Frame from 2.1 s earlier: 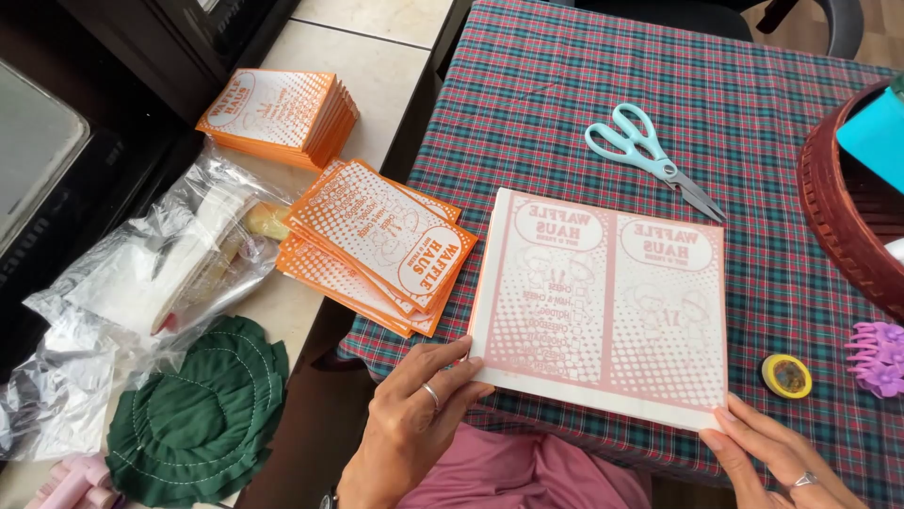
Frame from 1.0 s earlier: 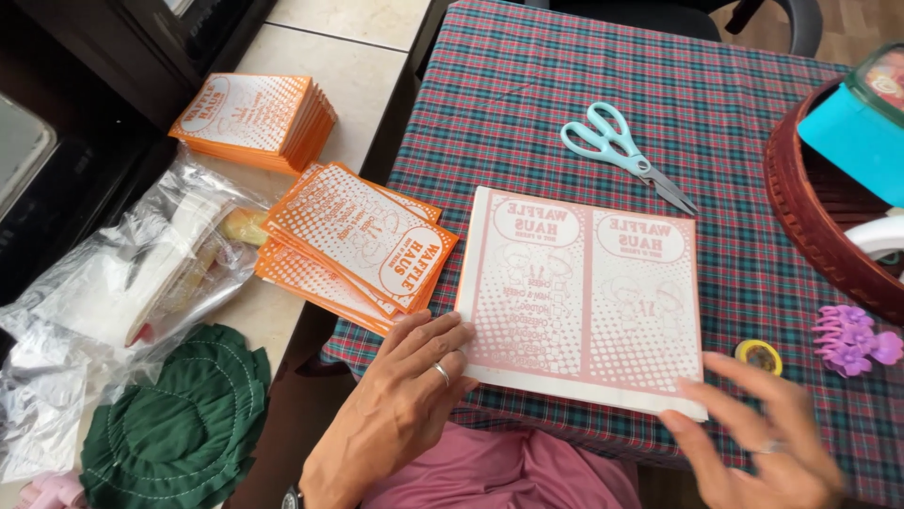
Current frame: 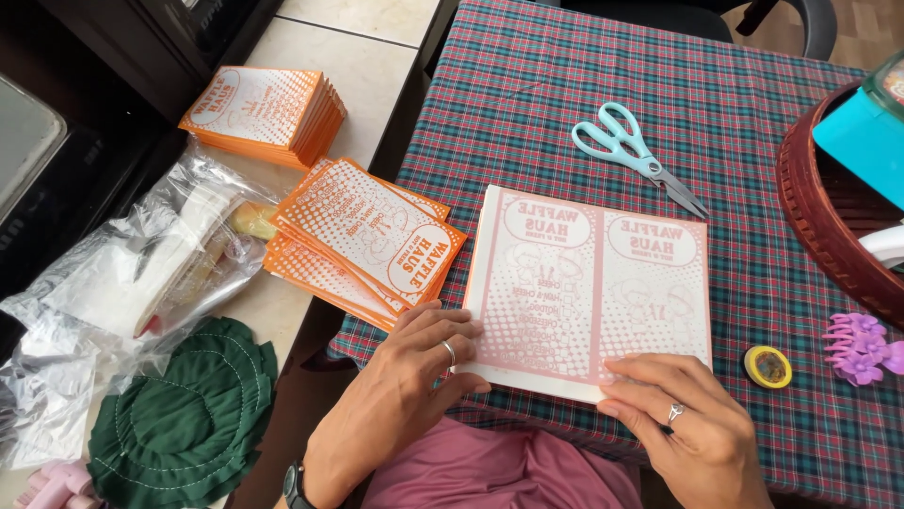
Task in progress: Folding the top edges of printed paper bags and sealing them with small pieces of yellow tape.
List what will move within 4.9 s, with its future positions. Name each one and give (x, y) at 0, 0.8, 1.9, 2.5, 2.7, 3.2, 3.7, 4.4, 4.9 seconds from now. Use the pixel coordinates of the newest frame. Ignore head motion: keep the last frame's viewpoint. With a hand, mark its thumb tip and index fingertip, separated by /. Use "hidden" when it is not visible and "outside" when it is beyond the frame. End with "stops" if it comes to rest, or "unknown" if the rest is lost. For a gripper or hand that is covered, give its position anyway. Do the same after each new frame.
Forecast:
left hand: (493, 384)/(468, 368) (503, 380)/(484, 362) (494, 348)/(485, 355) (498, 364)/(491, 357) (499, 365)/(491, 361) (504, 384)/(491, 353) (503, 368)/(491, 359) (497, 339)/(480, 346) (469, 239)/(456, 323)
right hand: (600, 403)/(603, 389) (606, 387)/(605, 382) (603, 391)/(607, 373) (601, 399)/(605, 378) (601, 396)/(606, 377) (606, 385)/(609, 378) (606, 385)/(611, 379) (606, 391)/(602, 363) (648, 361)/(640, 352)

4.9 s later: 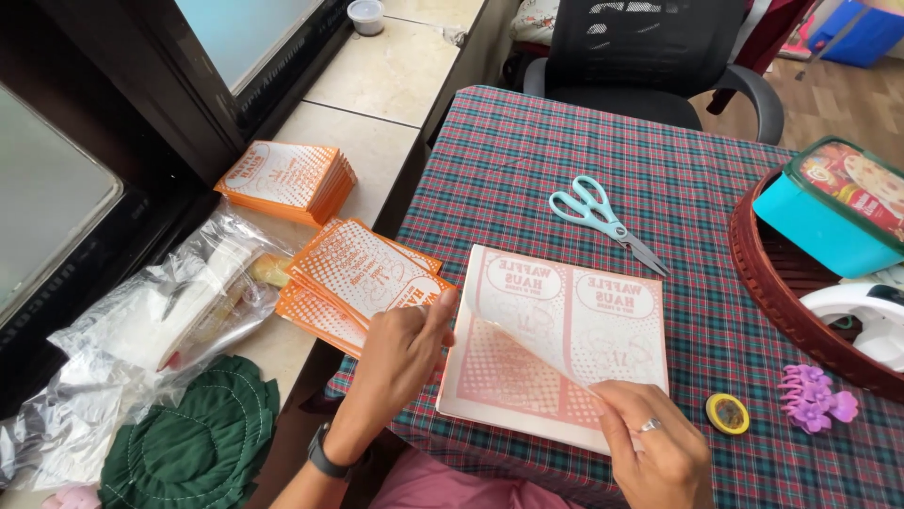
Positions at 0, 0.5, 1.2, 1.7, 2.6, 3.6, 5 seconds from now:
printed Waffle Haus paper sheet: (565, 328) (575, 326) (590, 342) (612, 341) (618, 341) (576, 331) (564, 336)
left hand: (453, 291)/(442, 363) (489, 303)/(460, 330) (492, 297)/(509, 300) (521, 337)/(521, 333) (529, 336)/(531, 332) (523, 431)/(545, 404) (464, 401)/(459, 389)
right hand: (604, 399)/(597, 390) (655, 418)/(677, 352) (677, 373)/(689, 337) (661, 384)/(690, 364) (661, 372)/(685, 353) (658, 393)/(665, 375) (554, 416)/(556, 417)

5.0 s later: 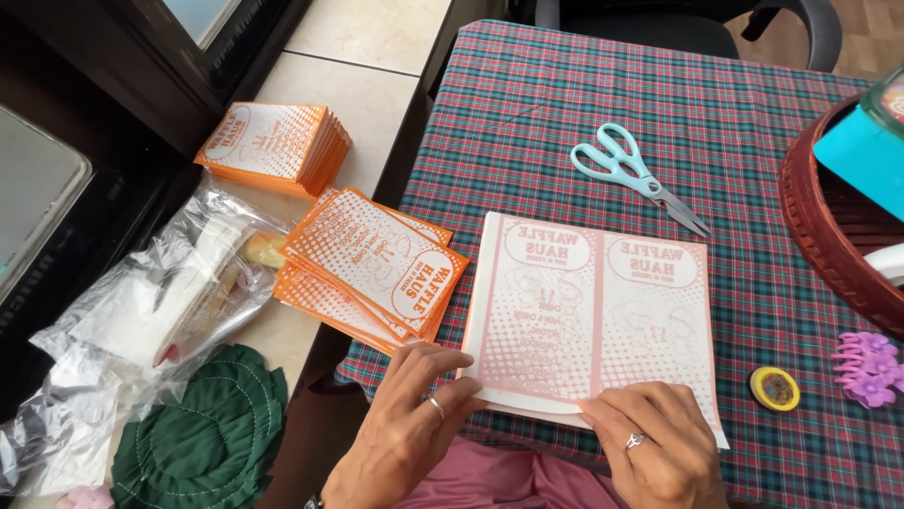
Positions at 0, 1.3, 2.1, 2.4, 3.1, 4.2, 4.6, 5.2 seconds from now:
left hand: (480, 395)/(475, 383) (483, 381)/(474, 379) (484, 373)/(468, 380) (485, 370)/(470, 377) (484, 367)/(469, 374) (501, 423)/(513, 384) (515, 424)/(545, 388) (536, 423)/(594, 394)
right hand: (582, 406)/(585, 407) (585, 411)/(585, 401) (589, 404)/(596, 407) (590, 403)/(593, 403) (592, 400)/(596, 400) (589, 403)/(594, 401) (588, 404)/(595, 403) (635, 411)/(640, 409)

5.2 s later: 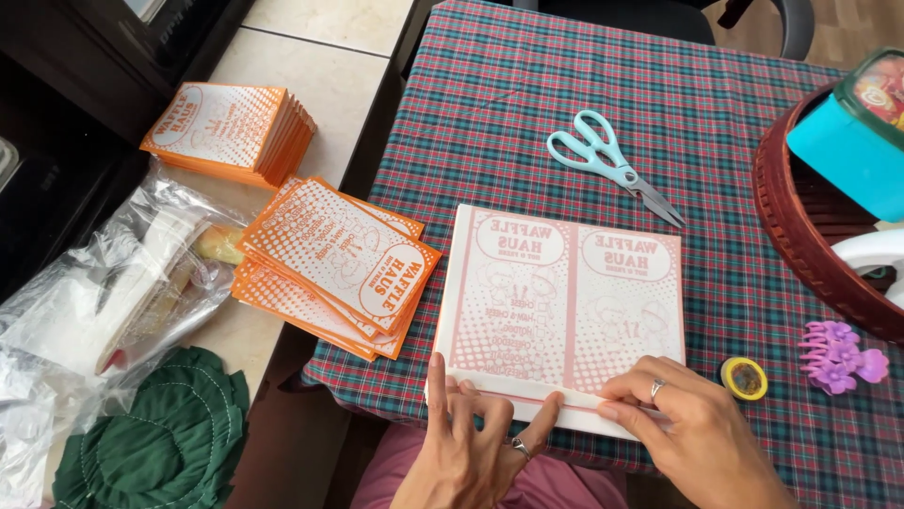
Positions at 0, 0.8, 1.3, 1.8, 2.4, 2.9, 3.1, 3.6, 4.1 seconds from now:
small yellow tape roll: (744, 378) (744, 378) (744, 378) (744, 378) (741, 377) (591, 416) (679, 418) (680, 422) (569, 404)
left hand: (503, 424)/(562, 393) (515, 427)/(583, 396) (501, 415)/(590, 400) (503, 416)/(591, 404) (483, 403)/(591, 403) (510, 424)/(584, 398) (515, 428)/(578, 395) (527, 434)/(580, 396) (495, 438)/(526, 393)
right hand: (604, 407)/(609, 405) (631, 410)/(636, 408) (627, 409)/(639, 409) (644, 411)/(648, 409) (718, 396)/(737, 382) (583, 435)/(590, 412) (655, 438)/(670, 408) (653, 434)/(668, 417) (544, 427)/(557, 407)

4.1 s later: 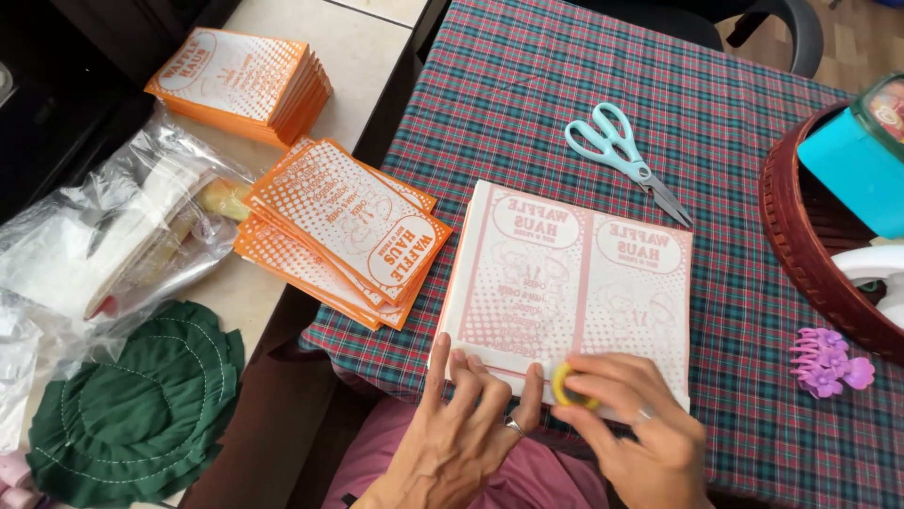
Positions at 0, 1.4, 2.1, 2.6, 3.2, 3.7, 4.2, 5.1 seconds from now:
printed Waffle Haus paper sheet: (576, 293) (570, 293) (571, 292) (578, 294) (574, 298) (578, 298) (581, 303) (589, 312)
small yellow tape roll: (572, 385) (553, 384) (542, 365) (507, 351) (406, 347) hidden hidden hidden
left hand: (501, 411)/(535, 368) (512, 416)/(516, 355) (552, 409)/(544, 375) (503, 411)/(510, 380) (415, 361)/(410, 341) (465, 365)/(462, 365) (466, 377)/(438, 397) (497, 350)/(477, 365)
right hand: (551, 403)/(567, 383) (535, 415)/(552, 367) (562, 387)/(556, 382) (559, 389)/(558, 386) (556, 397)/(557, 386) (559, 399)/(557, 387) (547, 415)/(554, 387) (546, 392)/(561, 374)

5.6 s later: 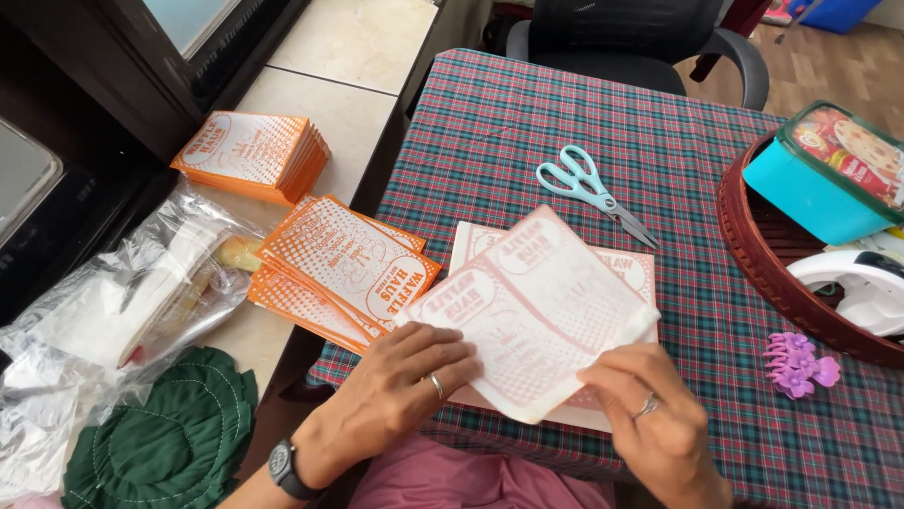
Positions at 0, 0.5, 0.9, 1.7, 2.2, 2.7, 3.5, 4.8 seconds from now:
left hand: (459, 378)/(478, 364) (554, 397)/(547, 401) (559, 401)/(546, 416) (608, 396)/(580, 396) (602, 394)/(581, 383) (604, 388)/(577, 386) (601, 397)/(574, 386) (471, 368)/(456, 376)
right hand: (592, 377)/(584, 371) (634, 406)/(624, 393) (620, 414)/(625, 406) (636, 408)/(638, 406) (631, 403)/(632, 406) (628, 402)/(634, 404) (641, 424)/(621, 421) (569, 444)/(577, 404)

